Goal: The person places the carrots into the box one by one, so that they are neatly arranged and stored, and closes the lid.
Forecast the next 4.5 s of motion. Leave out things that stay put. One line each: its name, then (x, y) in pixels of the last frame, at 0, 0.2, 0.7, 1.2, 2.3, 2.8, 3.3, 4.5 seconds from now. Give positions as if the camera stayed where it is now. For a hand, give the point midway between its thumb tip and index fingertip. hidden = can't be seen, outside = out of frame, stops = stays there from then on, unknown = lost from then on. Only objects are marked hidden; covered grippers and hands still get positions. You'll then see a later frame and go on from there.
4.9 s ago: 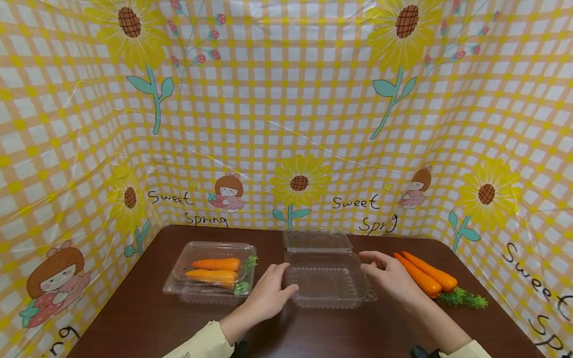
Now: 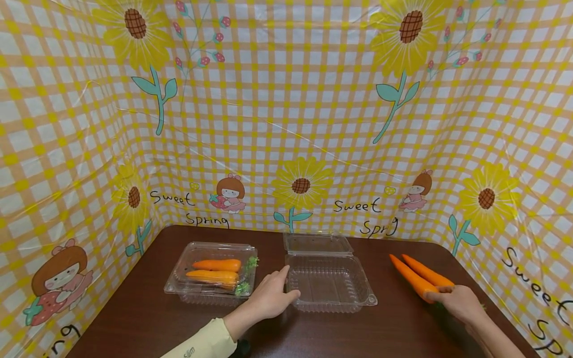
orange carrot with green leaves: (415, 280) (411, 276) (400, 266) (380, 254) (329, 264) (322, 274) stops
right hand: (439, 289) (437, 285) (424, 271) (403, 259) (357, 264) (351, 271) (351, 273) (412, 255)

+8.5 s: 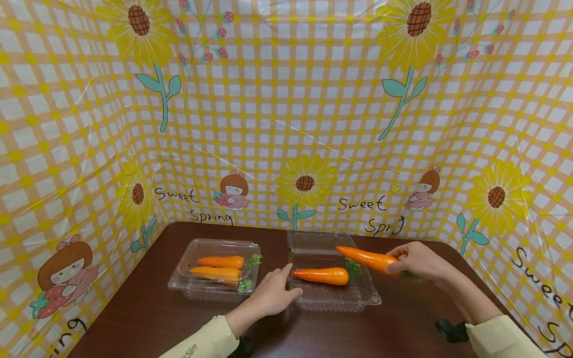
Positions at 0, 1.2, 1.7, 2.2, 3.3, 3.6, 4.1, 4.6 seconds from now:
orange carrot with green leaves: (373, 261) (327, 291) stops
left hand: (312, 274) (312, 274) (312, 262) (311, 245) (309, 235) (309, 232) (309, 254) (308, 268)
right hand: (398, 263) (354, 287) (356, 262) (370, 246) (372, 241) (376, 239) (382, 257) (381, 270)

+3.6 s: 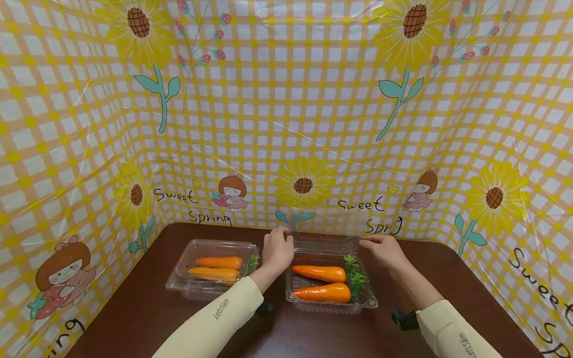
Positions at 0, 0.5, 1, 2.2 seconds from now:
left hand: (307, 233) (306, 255) (305, 269) (308, 298)
right hand: (373, 240) (380, 258) (379, 270) (389, 300)

